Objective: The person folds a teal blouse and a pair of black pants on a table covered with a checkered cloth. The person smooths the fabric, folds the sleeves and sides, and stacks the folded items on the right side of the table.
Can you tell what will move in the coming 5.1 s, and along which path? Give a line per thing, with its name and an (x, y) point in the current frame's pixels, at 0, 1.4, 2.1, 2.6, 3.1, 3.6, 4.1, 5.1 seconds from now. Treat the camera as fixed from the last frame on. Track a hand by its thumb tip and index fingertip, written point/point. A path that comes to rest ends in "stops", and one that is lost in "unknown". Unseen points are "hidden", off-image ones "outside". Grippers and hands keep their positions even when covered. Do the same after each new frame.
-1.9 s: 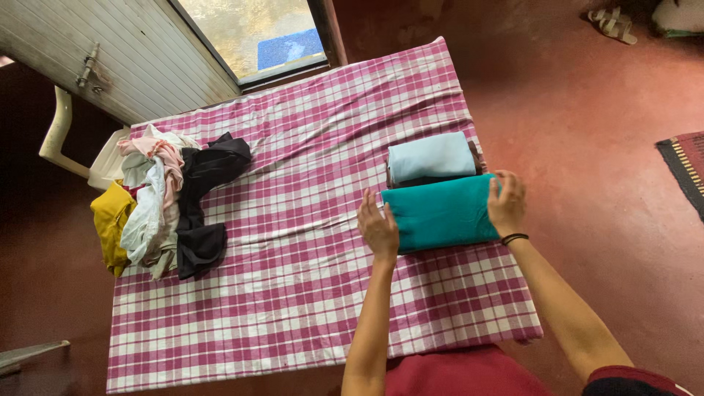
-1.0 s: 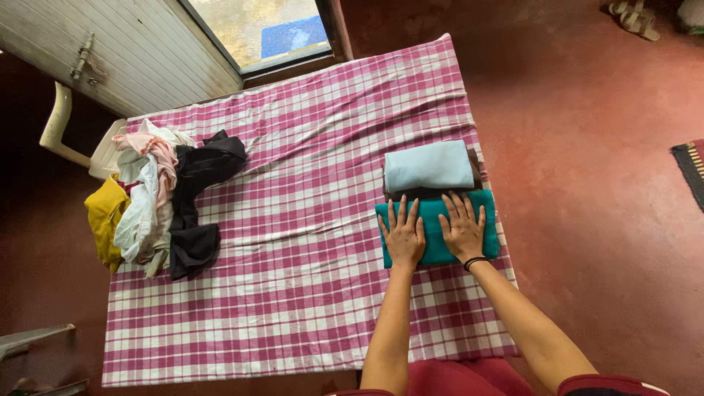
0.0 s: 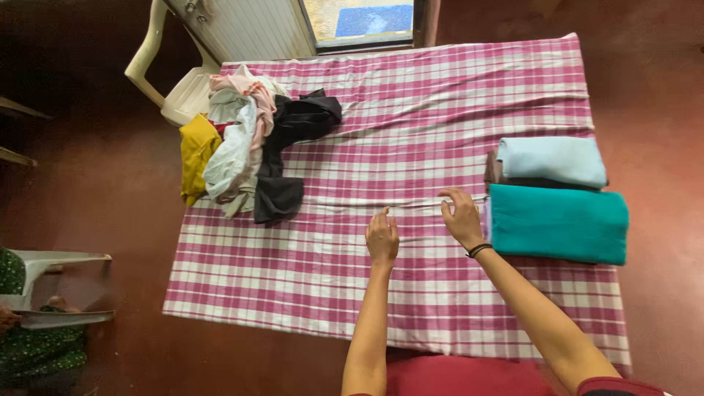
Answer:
black pants: (277, 141) (348, 163) (381, 220) (387, 221) (383, 218) (388, 223) (392, 228) (407, 173)
left hand: (393, 219)/(387, 210) (350, 234)/(359, 220) (351, 189)/(329, 188) (375, 211)/(375, 200) (351, 196)/(353, 194) (340, 190)/(347, 193) (357, 178)/(358, 185) (395, 183)/(388, 189)
right hand: (444, 203)/(441, 196) (352, 186)/(358, 169) (416, 260)/(406, 254) (376, 191)/(377, 182) (375, 197)/(375, 197) (373, 193)/(377, 188) (387, 184)/(391, 176) (406, 200)/(426, 184)

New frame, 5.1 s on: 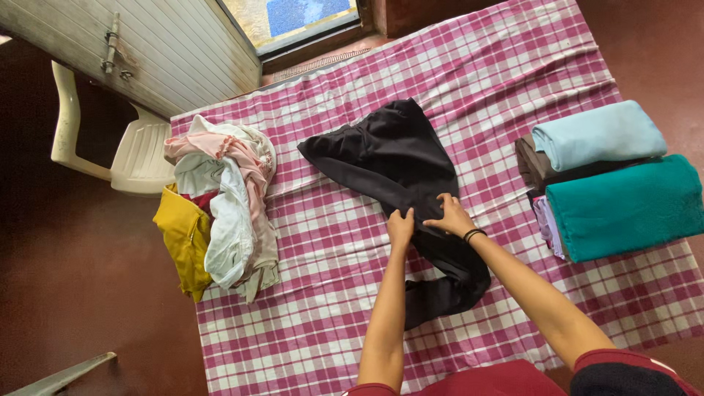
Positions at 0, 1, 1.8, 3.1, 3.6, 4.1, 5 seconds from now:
black pants: (416, 187) (392, 183) (397, 186) (397, 181) (397, 184) (393, 178) (390, 177)
left hand: (411, 206)/(403, 213) (361, 210)/(361, 213) (366, 222)/(370, 217) (389, 247)/(386, 245) (361, 255)/(360, 243) (373, 253)/(367, 250) (440, 234)/(428, 217)
right hand: (428, 221)/(444, 196) (420, 205)/(425, 198) (441, 205)/(440, 207) (418, 239)/(413, 229) (432, 247)/(424, 238) (447, 243)/(443, 231) (434, 258)/(432, 258)

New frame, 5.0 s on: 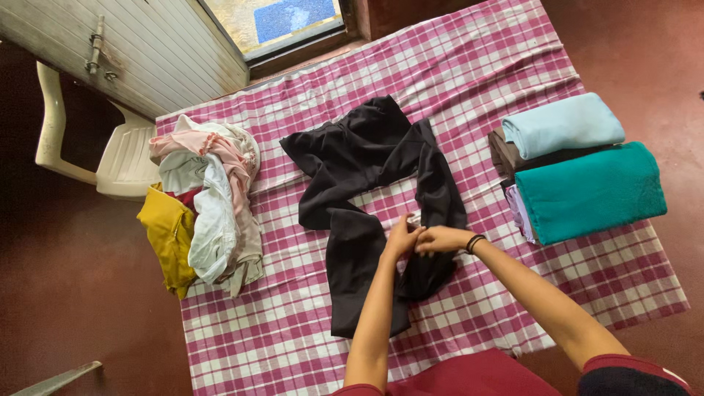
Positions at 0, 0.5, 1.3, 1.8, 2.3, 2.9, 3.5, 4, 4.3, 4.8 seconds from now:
black pants: (376, 174) (383, 172) (390, 180) (391, 181) (388, 192) (386, 193) (386, 195) (399, 226) stops
left hand: (425, 228)/(413, 213) (418, 215)/(404, 205) (418, 266)/(428, 263) (422, 223)/(404, 207) (387, 216)/(377, 206) (380, 261)/(381, 263) (339, 228)/(321, 209) (336, 235)/(332, 233) (322, 198)/(308, 195) (362, 173)/(362, 163)
right hand: (418, 250)/(417, 251) (437, 204)/(451, 182) (468, 240)/(469, 239) (448, 206)/(457, 183) (427, 208)/(421, 195) (406, 231)/(401, 226) (441, 196)/(441, 175) (457, 214)/(452, 208) (419, 170)/(430, 148) (381, 181)/(377, 140)

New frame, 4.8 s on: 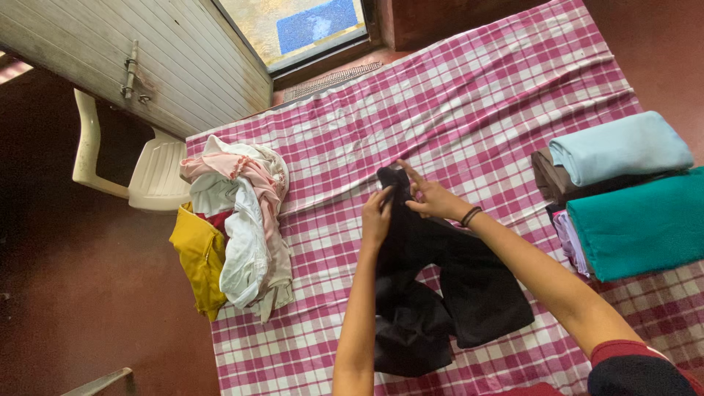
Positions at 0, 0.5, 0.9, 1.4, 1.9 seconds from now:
black pants: (429, 251) (429, 232) (428, 226) (427, 231) (429, 241)
left hand: (389, 197)/(388, 187) (391, 233)/(374, 226) (383, 246)/(375, 236) (403, 239)/(395, 223) (417, 245)/(398, 233)
right hand: (409, 206)/(405, 163) (411, 138)/(410, 130) (456, 190)/(460, 172) (453, 233)/(454, 201) (422, 187)/(421, 184)

